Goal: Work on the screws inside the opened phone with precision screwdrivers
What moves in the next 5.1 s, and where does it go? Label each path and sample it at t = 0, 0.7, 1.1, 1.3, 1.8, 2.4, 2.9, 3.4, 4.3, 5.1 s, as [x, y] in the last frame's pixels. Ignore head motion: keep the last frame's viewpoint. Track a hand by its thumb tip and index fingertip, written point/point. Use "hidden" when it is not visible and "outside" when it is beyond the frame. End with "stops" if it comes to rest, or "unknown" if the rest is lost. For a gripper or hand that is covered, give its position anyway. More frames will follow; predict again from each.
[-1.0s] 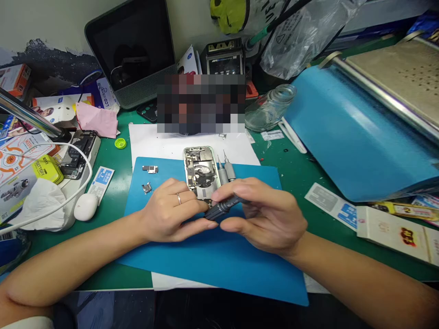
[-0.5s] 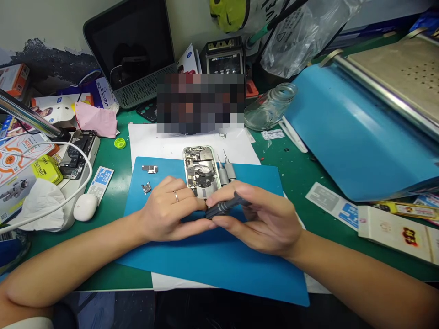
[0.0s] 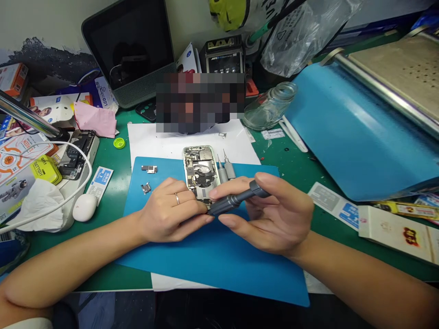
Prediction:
dark grey precision screwdriver: [235, 199] [266, 179] [223, 187] [217, 186] [213, 191] [212, 194] [212, 196] [214, 190] [212, 196] [211, 195]
left hand: [213, 217]/[202, 215] [215, 225]/[200, 226] [227, 265]/[200, 250] [225, 265]/[202, 246] [226, 266]/[201, 244] [225, 264]/[202, 243] [224, 264]/[203, 243] [225, 261]/[202, 243] [226, 260]/[203, 243] [224, 255]/[202, 241]
right hand: [219, 216]/[261, 178] [233, 190]/[301, 150] [214, 195]/[238, 175] [212, 194]/[221, 173] [212, 196]/[216, 178] [208, 200]/[215, 191] [212, 199]/[213, 195] [213, 193]/[217, 182] [210, 202]/[208, 195] [209, 200]/[208, 187]

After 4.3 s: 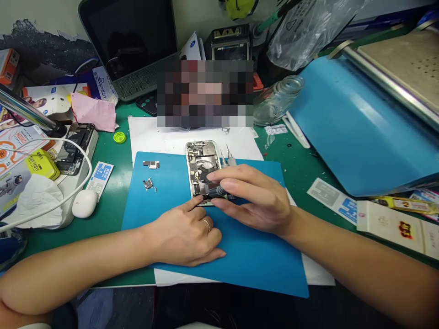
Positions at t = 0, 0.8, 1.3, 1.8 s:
right hand: [215, 197]/[216, 189] [213, 196]/[218, 181] [218, 194]/[236, 172] [216, 192]/[233, 171]

